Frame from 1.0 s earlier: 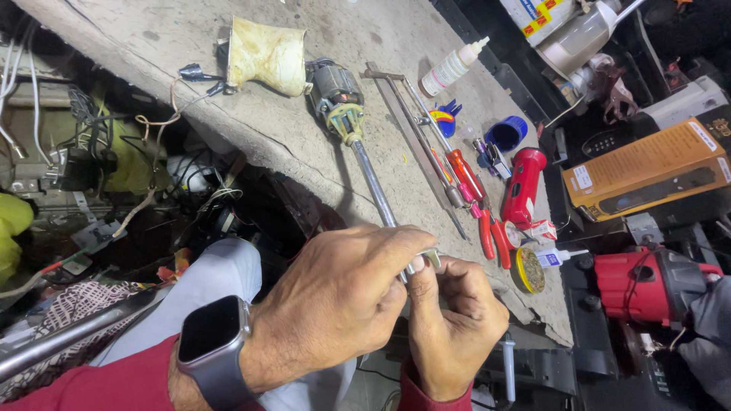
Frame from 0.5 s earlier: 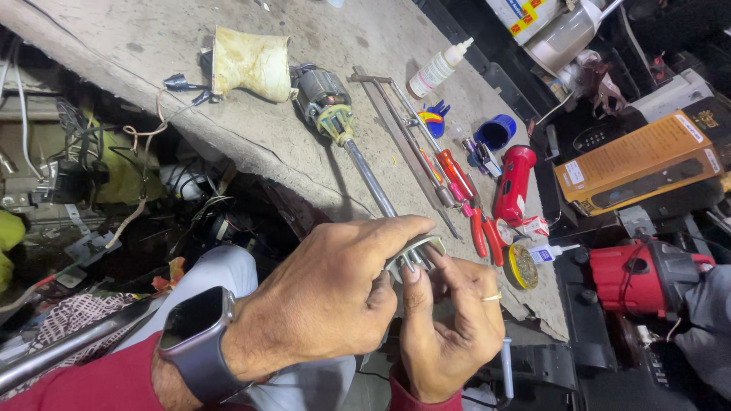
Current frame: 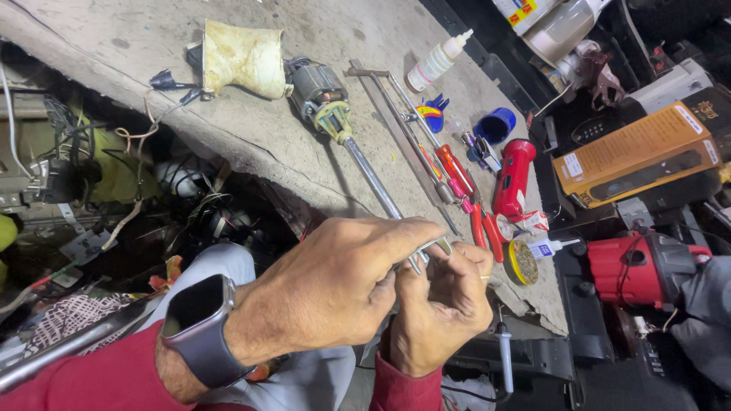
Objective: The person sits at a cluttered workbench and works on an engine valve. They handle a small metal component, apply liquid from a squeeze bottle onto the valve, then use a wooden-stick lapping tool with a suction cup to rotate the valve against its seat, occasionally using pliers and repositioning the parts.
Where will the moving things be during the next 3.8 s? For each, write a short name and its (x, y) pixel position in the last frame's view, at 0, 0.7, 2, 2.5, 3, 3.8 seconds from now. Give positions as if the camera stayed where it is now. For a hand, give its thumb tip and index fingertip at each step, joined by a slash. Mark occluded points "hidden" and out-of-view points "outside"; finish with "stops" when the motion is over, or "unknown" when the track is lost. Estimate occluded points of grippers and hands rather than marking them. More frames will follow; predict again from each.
electric motor assembly with long steel shaft and metal disc: (329, 112) (332, 116) (449, 207) (370, 165) (284, 119) hidden
left hand: (389, 279)/(434, 224) (398, 274)/(441, 230) (396, 217)/(431, 199) (426, 204)/(427, 192) (404, 223)/(409, 160) (330, 374)/(340, 362)
right hand: (408, 263)/(434, 248) (417, 260)/(428, 257) (462, 317)/(471, 313) outside unknown

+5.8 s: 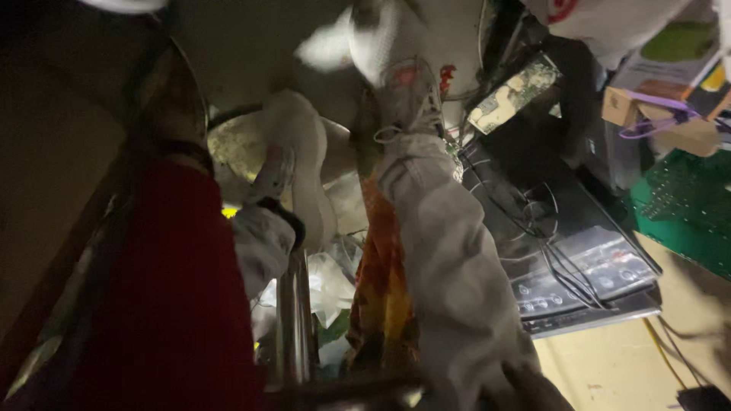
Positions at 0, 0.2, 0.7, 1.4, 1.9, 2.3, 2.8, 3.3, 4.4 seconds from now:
left hand: (208, 74)/(185, 71) (248, 98)/(220, 92) (404, 167)/(406, 145) unknown
right hand: (497, 405)/(497, 373) (481, 384)/(486, 349) (454, 380)/(498, 324) unknown

